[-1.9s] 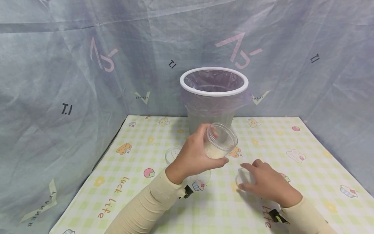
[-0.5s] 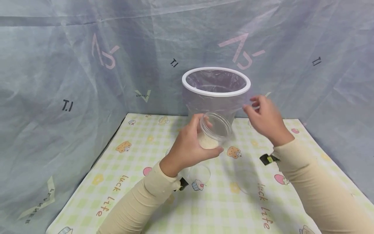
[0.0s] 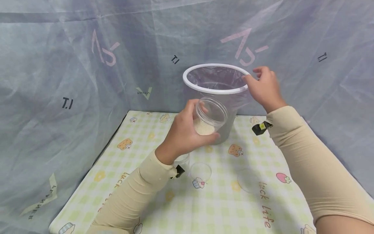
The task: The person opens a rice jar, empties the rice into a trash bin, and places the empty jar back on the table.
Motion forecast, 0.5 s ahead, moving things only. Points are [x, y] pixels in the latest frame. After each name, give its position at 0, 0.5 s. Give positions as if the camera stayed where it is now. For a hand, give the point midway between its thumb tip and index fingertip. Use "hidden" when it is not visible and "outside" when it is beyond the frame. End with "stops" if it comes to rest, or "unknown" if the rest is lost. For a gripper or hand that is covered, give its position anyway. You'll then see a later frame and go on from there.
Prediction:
clear plastic rice jar: [209, 118] [207, 108]
left hand: [211, 120] [209, 110]
right hand: [251, 71] [244, 71]

